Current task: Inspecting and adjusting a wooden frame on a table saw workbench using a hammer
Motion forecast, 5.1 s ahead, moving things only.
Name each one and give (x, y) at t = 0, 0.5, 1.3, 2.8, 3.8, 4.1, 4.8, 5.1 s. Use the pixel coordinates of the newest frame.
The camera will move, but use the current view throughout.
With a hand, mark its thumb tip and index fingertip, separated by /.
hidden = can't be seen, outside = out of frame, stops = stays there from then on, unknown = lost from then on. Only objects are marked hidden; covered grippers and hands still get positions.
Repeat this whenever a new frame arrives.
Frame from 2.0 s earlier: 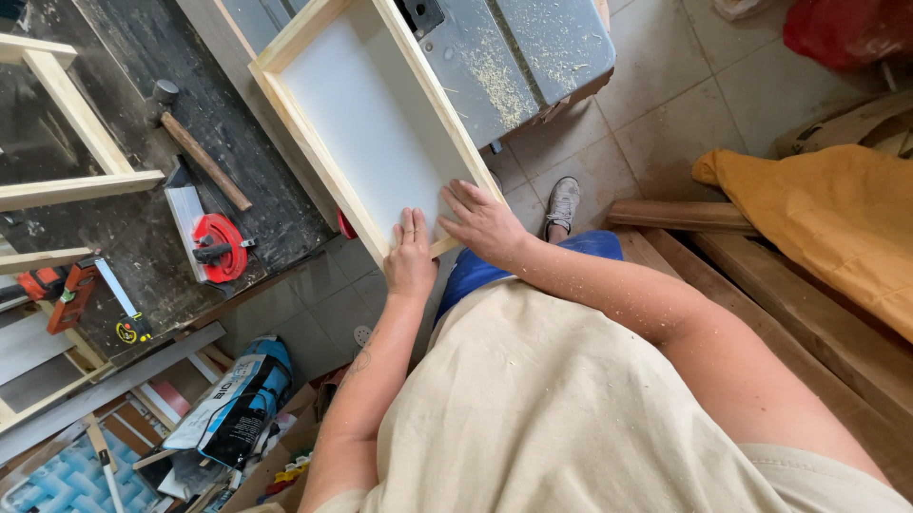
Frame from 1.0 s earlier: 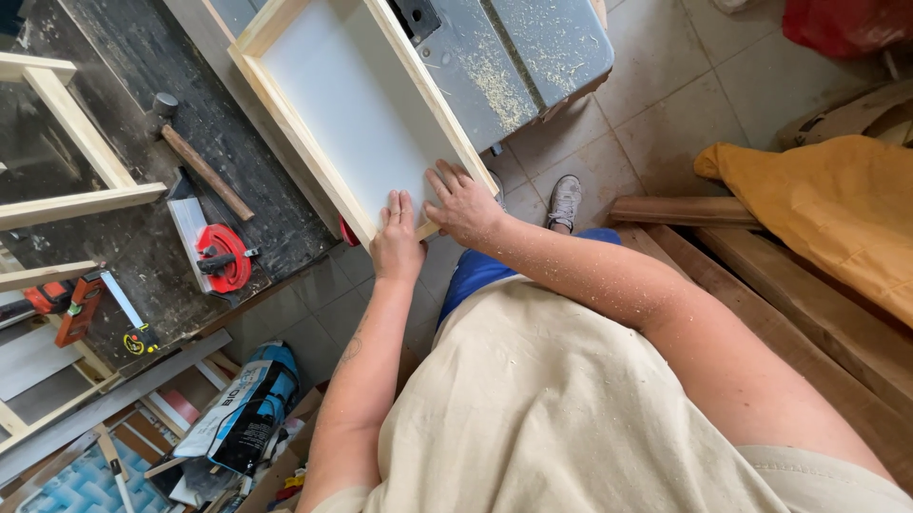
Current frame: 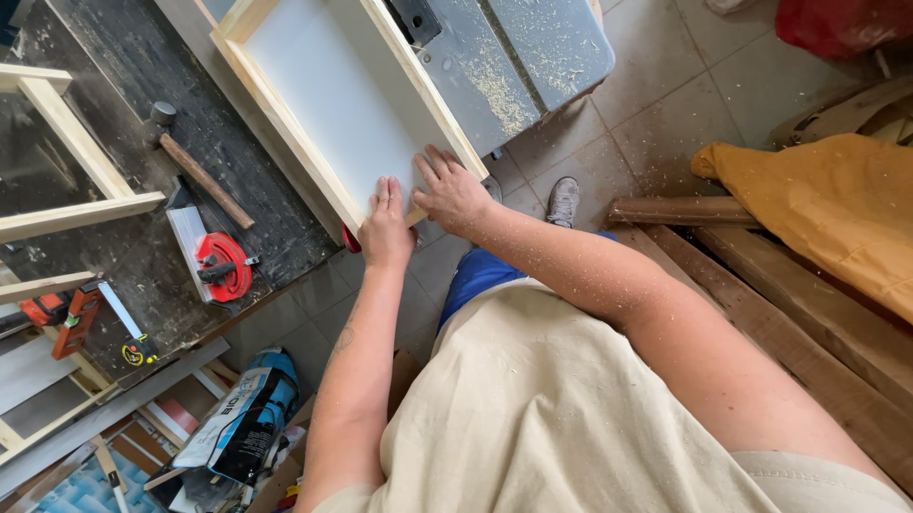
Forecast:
shallow wooden drawer with white bottom: (340, 93) (322, 76) (314, 54) (289, 24) (272, 3) outside outside outside
left hand: (406, 233)/(393, 180) (388, 214)/(384, 166) (397, 201)/(379, 158) (377, 168)/(358, 123) (358, 145)/(343, 106) (352, 137)/(340, 99) (342, 123)/(332, 85) (330, 112)/(326, 75)
right hand: (432, 220)/(415, 194) (421, 202)/(405, 176) (409, 185)/(396, 162) (380, 141)/(373, 122) (383, 154)/(340, 113) (377, 148)/(337, 108) (363, 134)/(326, 93) (359, 127)/(322, 86)

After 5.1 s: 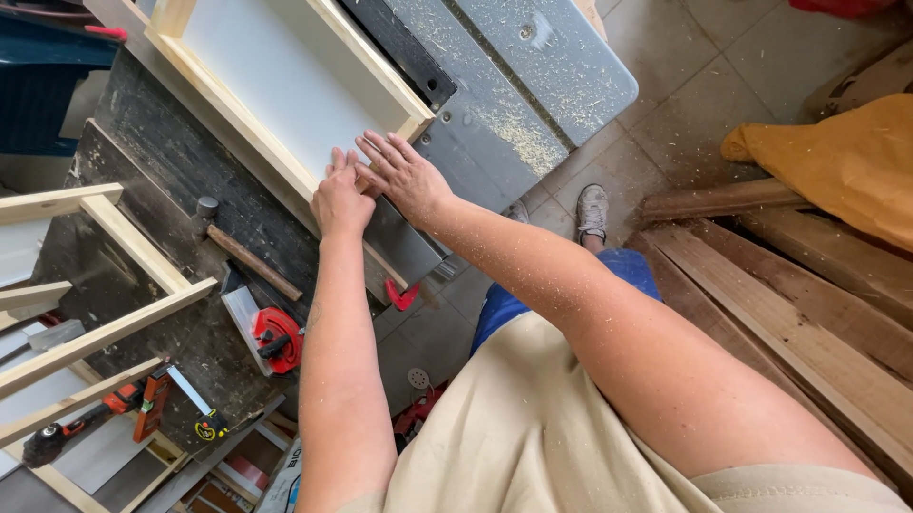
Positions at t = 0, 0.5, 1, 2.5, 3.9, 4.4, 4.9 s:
shallow wooden drawer with white bottom: (278, 76) (267, 65) (258, 57) (235, 33) (222, 21) (213, 16) (202, 6)
left hand: (364, 185)/(355, 151) (361, 177)/(346, 142) (354, 168)/(338, 135) (337, 153)/(321, 116) (329, 138)/(309, 102) (319, 126)/(298, 92) (290, 107)/(283, 114)
right hand: (393, 195)/(354, 165) (393, 201)/(346, 152) (374, 215)/(338, 143) (351, 198)/(319, 123) (337, 187)/(307, 107) (327, 177)/(295, 97) (300, 198)/(269, 126)

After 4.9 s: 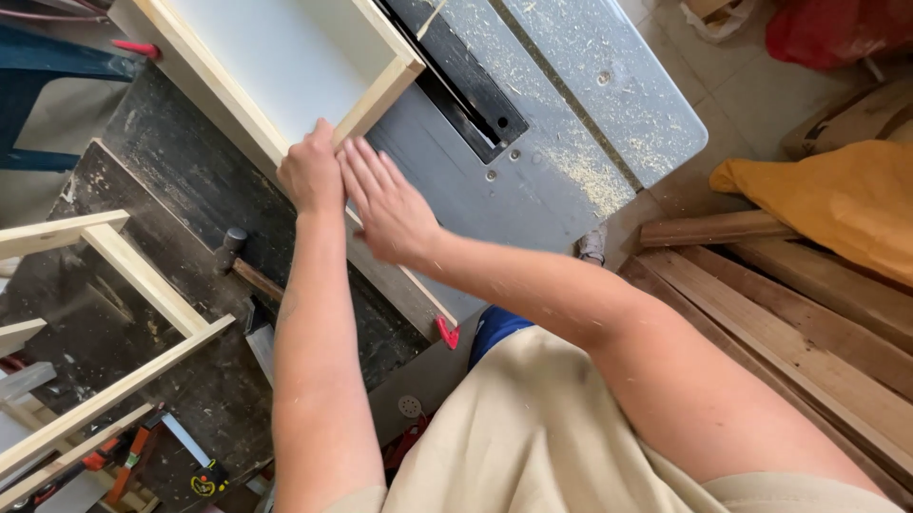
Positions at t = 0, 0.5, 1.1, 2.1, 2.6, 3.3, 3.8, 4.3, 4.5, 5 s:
shallow wooden drawer with white bottom: (261, 36) (277, 194) (335, 470) outside (340, 474) (376, 451) (332, 464) (429, 346) (471, 339) (342, 389)
left hand: (342, 142)/(332, 148) (359, 333)/(332, 314) outside outside (432, 484)/(402, 444) (456, 485)/(432, 448) (443, 494)/(399, 452) (454, 487)/(423, 481) (450, 498)/(423, 504) (409, 510)/outside
right hand: (360, 238)/(339, 166) (422, 364)/(391, 251) outside/(459, 420) outside/(391, 512) outside outside outside/(577, 481) (547, 316)/(521, 270) (539, 280)/(516, 243) (469, 357)/(455, 322)

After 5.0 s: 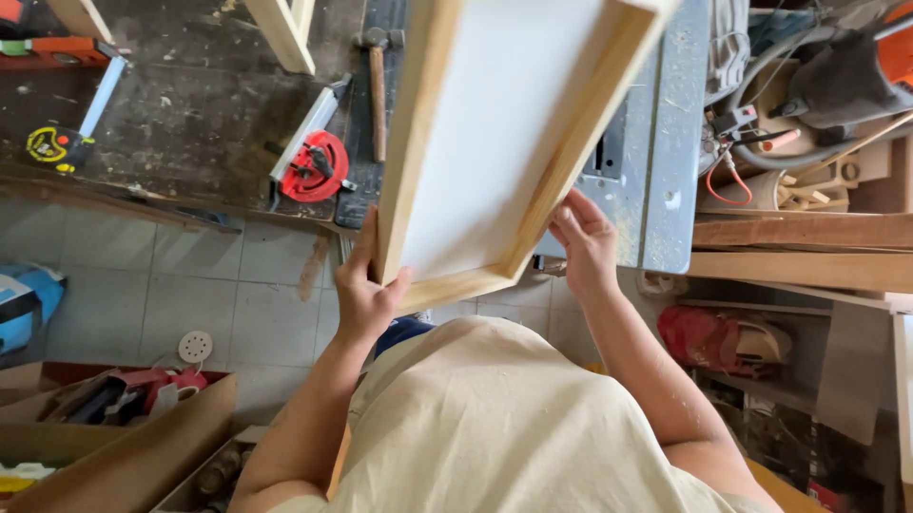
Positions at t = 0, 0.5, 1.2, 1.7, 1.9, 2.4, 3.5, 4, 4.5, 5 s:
shallow wooden drawer with white bottom: (499, 135) (452, 76) outside outside outside outside outside outside outside (406, 1)
wooden stand frame with legs and crossbars: (242, 21) (242, 21) (242, 21) (242, 21) (242, 21) (242, 21) (242, 21) (242, 21) outside outside
left hand: (405, 272)/(375, 216) (454, 188)/(400, 144) (393, 264)/(388, 259) (402, 256)/(400, 255) (403, 256)/(402, 254) (388, 268)/(388, 266) (380, 262)/(379, 259) (348, 222)/(326, 204) outside outside
right hand: (561, 209)/(569, 185) (540, 161)/(566, 148) (523, 13)/(523, 8) outside outside outside outside unknown

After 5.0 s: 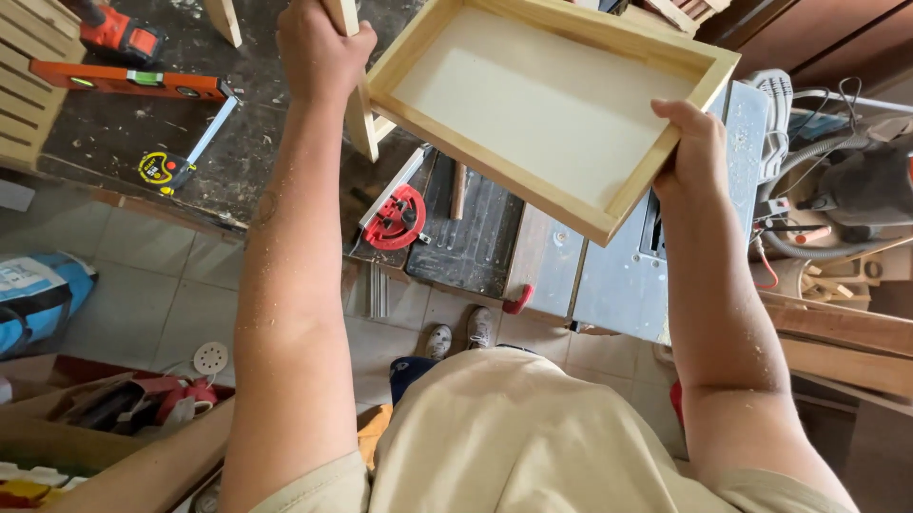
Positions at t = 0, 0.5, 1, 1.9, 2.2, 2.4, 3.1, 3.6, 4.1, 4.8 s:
shallow wooden drawer with white bottom: (542, 107) (629, 212) (602, 266) (590, 361) (611, 364) (609, 349) (611, 318) (603, 301) (607, 296) (606, 286)
wooden stand frame with legs and crossbars: (342, 50) (363, 82) (378, 61) stops
left hand: (367, 18)/(341, 13) (363, 42)/(340, 41) (438, 220)/(401, 203) (555, 328)/(533, 308) (579, 402)/(567, 352) (565, 483)/(589, 424) (540, 407)/(575, 378) (535, 394)/(564, 360) (530, 388)/(556, 346) (530, 377)/(558, 335)
right hand: (659, 106)/(664, 97) (741, 304)/(769, 267) (670, 367)/(712, 354) (629, 469)/(652, 429) (616, 456)/(637, 422) (616, 437)/(639, 407) (624, 406)/(655, 382) (573, 419)/(579, 398) (579, 413)/(577, 394) (580, 402)/(577, 382)

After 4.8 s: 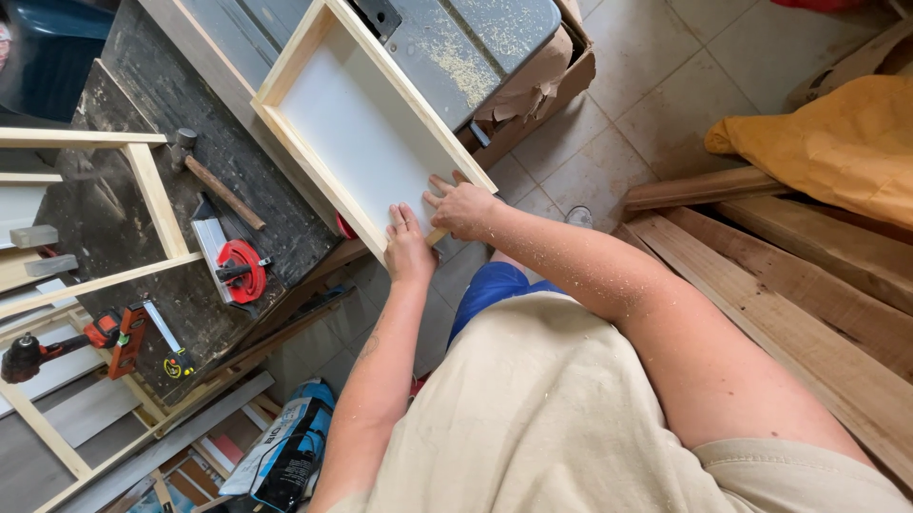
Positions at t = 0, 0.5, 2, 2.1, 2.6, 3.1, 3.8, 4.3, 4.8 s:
shallow wooden drawer with white bottom: (368, 131) (361, 124) (330, 89) (325, 87) (305, 66) (295, 52) (265, 25) (244, 3) outside
left hand: (427, 254)/(402, 205) (419, 246)/(397, 200) (390, 211)/(371, 167) (391, 210)/(370, 165) (388, 188)/(369, 154) (376, 172)/(357, 137) (347, 140)/(327, 104) (325, 116)/(306, 83) (310, 98)/(287, 65)
right hand: (457, 240)/(440, 228) (453, 234)/(434, 222) (428, 191)/(406, 188) (426, 187)/(403, 186) (407, 169)/(385, 170) (396, 151)/(374, 152) (363, 154)/(344, 137) (407, 204)/(375, 160) (404, 208)/(374, 162)

